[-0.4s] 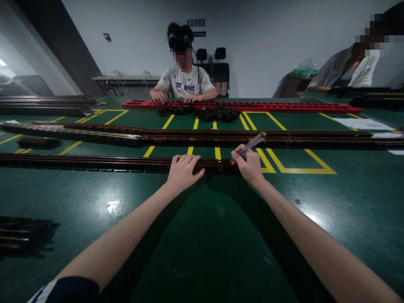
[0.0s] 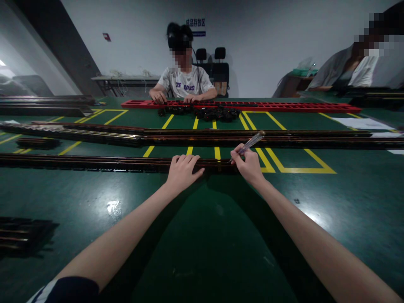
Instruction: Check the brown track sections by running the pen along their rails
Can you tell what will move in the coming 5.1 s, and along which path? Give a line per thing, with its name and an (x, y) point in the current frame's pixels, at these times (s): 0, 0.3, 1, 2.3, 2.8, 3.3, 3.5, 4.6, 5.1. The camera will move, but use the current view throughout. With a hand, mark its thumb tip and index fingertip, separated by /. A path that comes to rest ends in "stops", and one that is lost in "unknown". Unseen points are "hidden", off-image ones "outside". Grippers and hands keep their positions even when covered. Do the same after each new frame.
left hand: (203, 167)/(199, 158) (204, 167)/(198, 158) (201, 165)/(200, 157) (197, 165)/(202, 158) (194, 165)/(202, 157) (192, 165)/(201, 158) (192, 164)/(200, 158) (202, 167)/(201, 156) (202, 167)/(201, 157)

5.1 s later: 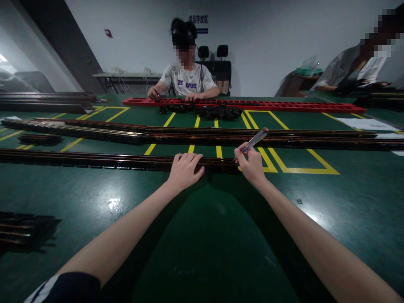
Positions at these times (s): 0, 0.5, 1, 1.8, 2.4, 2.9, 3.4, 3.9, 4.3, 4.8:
silver pen-like tool: (252, 142) (254, 143) (260, 142) (260, 143) (265, 141) (260, 149) (228, 174) (232, 176) (243, 174) (242, 175)
long brown track section: (115, 162) (115, 162) (115, 162) (115, 162) (115, 162) (115, 162) (113, 161) (113, 161) (125, 160) (131, 161)
right hand: (234, 148)/(236, 155) (236, 147)/(238, 155) (243, 147)/(243, 154) (243, 148)/(244, 154) (250, 146)/(250, 151) (242, 144)/(241, 150) (223, 162)/(223, 162) (227, 166)/(226, 165) (246, 169)/(238, 166) (234, 166)/(236, 166)

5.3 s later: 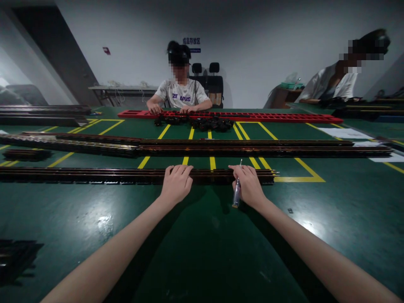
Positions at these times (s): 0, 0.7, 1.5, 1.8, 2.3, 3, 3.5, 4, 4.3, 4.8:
silver pen-like tool: (238, 189) (240, 186) (236, 186) (236, 184) (236, 184) (238, 184) (242, 184) (242, 181) (238, 187) (239, 185)
long brown track section: (136, 177) (150, 177) (159, 177) (163, 177) (170, 177) (186, 177) (203, 178) (209, 177) (216, 177) (227, 178)
right hand: (237, 179)/(230, 178) (240, 180)/(235, 178) (235, 180)/(234, 177) (240, 180)/(234, 177) (233, 179)/(233, 176) (235, 179)/(235, 176) (245, 182)/(241, 177) (244, 181)/(242, 175) (238, 180)/(236, 178) (246, 182)/(238, 176)

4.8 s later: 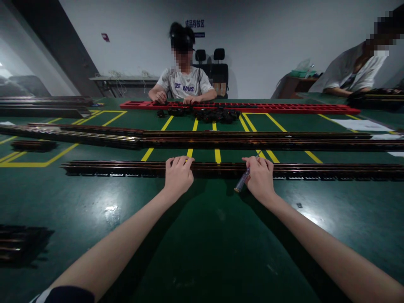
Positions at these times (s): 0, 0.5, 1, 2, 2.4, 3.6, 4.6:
long brown track section: (232, 171) (233, 171) (240, 171) (251, 171) (256, 171) (262, 171) (268, 171)
right hand: (251, 175)/(243, 169) (242, 172)/(243, 170) (239, 173)/(239, 172) (240, 172)/(245, 171) (250, 176)/(245, 171) (247, 172)/(248, 172) (251, 173)/(249, 172)

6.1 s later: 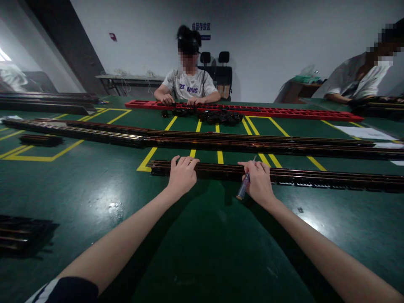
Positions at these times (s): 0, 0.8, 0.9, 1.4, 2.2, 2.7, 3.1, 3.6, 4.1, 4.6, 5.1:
silver pen-like tool: (245, 183) (246, 184) (246, 184) (251, 173) (193, 141) (187, 145) (182, 146) (180, 149) (182, 147) (183, 147) (187, 145)
long brown track section: (284, 177) (278, 176) (278, 175) (269, 176) (247, 173) stops
left hand: (192, 169)/(200, 163) (166, 157)/(171, 156) (157, 156)/(160, 156) (154, 158)/(160, 163) (154, 158)/(160, 163) (152, 158)/(161, 163) (152, 158)/(160, 163) (152, 158)/(160, 162) (153, 158)/(160, 163) stops
right hand: (247, 177)/(243, 175) (249, 179)/(240, 175) (248, 179)/(240, 175) (241, 166)/(241, 162) (181, 145)/(180, 150) (174, 151)/(176, 151) (169, 147)/(173, 151) (168, 151)/(170, 153) (171, 149)/(172, 154) (170, 147)/(173, 153) (177, 146)/(178, 152)

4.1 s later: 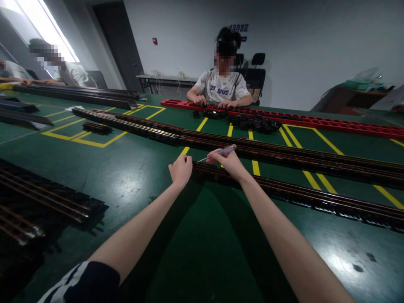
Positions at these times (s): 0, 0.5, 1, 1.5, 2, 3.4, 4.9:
silver pen-like tool: (220, 152) (221, 152) (226, 151) (227, 155) (231, 152) (234, 152) (235, 151)
right hand: (208, 153)/(208, 157) (209, 151)/(209, 157) (215, 150)/(214, 157) (215, 157)/(214, 161) (220, 151)/(220, 157) (224, 152)/(224, 158) (223, 151)/(224, 157)

